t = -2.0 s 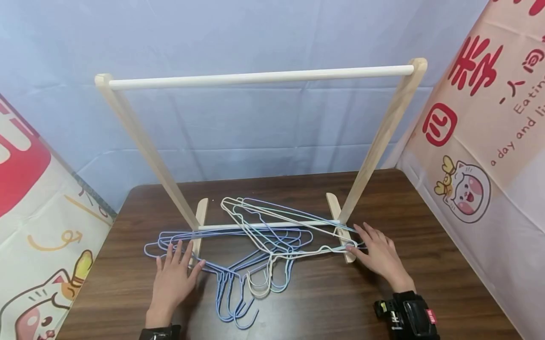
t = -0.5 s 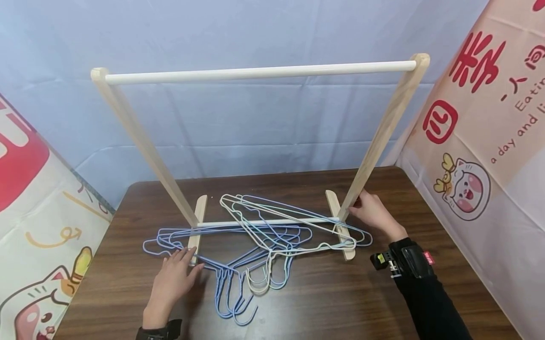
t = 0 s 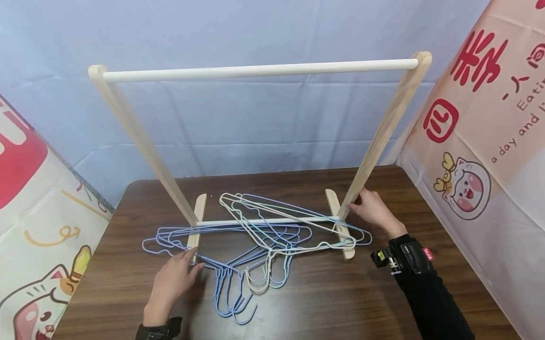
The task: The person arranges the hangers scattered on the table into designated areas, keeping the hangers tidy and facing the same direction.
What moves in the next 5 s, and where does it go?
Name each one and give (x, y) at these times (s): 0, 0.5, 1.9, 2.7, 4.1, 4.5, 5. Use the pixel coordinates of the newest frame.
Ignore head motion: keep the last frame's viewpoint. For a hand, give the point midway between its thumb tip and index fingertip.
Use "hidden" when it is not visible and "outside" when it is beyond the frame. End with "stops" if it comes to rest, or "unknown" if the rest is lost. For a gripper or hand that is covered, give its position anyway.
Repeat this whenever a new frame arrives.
left hand: (205, 256) (206, 258) (191, 219) (191, 203) stops
right hand: (355, 199) (356, 199) (356, 213) (335, 219) (292, 245) (291, 250) (291, 253)

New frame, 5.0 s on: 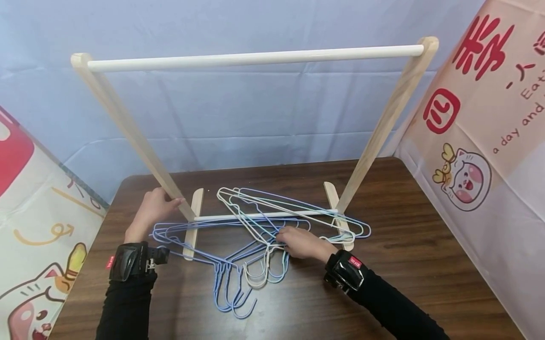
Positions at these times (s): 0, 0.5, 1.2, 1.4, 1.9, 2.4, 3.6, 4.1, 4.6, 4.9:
white hanger with metal hook: (279, 226) (279, 226) (280, 224) (280, 222) (283, 218) (286, 215) (292, 206) (296, 198) (294, 187) (291, 179)
right hand: (290, 248) (290, 248) (291, 244) (292, 238) (301, 226) (307, 217) (310, 209) (312, 201) (309, 190) (308, 182)

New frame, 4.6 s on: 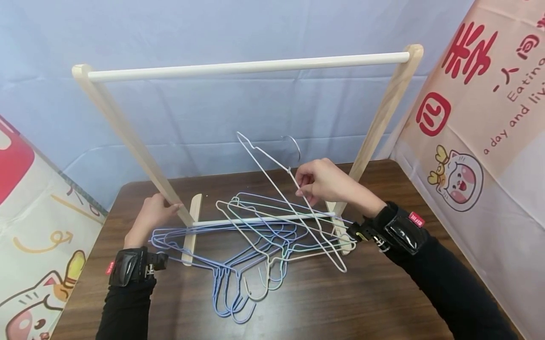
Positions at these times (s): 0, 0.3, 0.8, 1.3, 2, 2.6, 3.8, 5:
white hanger with metal hook: (290, 190) (287, 182) (284, 162) (281, 143) (276, 141) (278, 143) (277, 147) (265, 150)
right hand: (305, 193) (304, 185) (302, 166) (300, 147) (290, 140) (289, 142) (287, 140) (273, 142)

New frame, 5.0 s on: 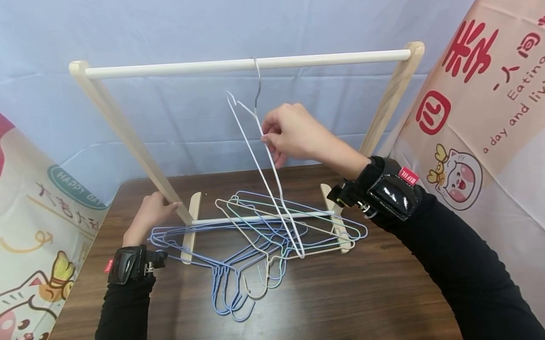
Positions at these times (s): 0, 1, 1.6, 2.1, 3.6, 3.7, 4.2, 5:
right hand: (270, 142) (279, 137) (288, 149) (298, 173) (298, 244) (298, 247) (295, 253) (296, 259)

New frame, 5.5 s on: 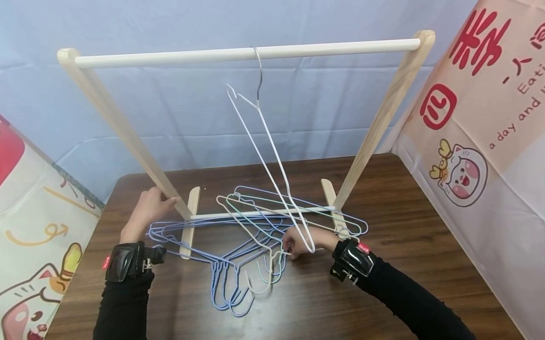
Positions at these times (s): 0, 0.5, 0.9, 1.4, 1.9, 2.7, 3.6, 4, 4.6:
beige hanger: (278, 233) (279, 228) (283, 219) (286, 213) (290, 211) (296, 208) (300, 202) (302, 196) (306, 191)
right hand: (297, 255) (300, 248) (302, 235) (306, 224) (311, 217) (314, 208) (320, 198) (322, 194) (324, 186)

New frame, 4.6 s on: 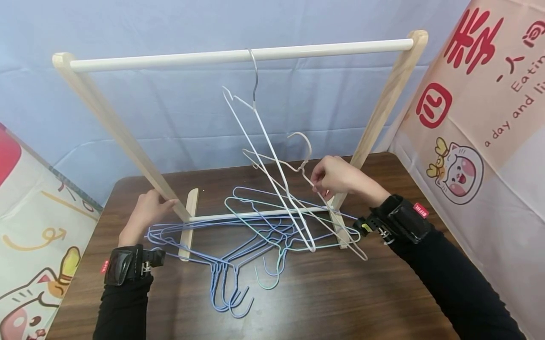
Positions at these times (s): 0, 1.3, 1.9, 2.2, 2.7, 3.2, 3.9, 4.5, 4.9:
beige hanger: (304, 191) (300, 181) (299, 169) (298, 163) (298, 150) (295, 143) (285, 135) (278, 139) (275, 144)
right hand: (322, 186) (318, 180) (318, 168) (318, 163) (320, 151) (317, 147) (309, 137) (298, 139) (293, 140)

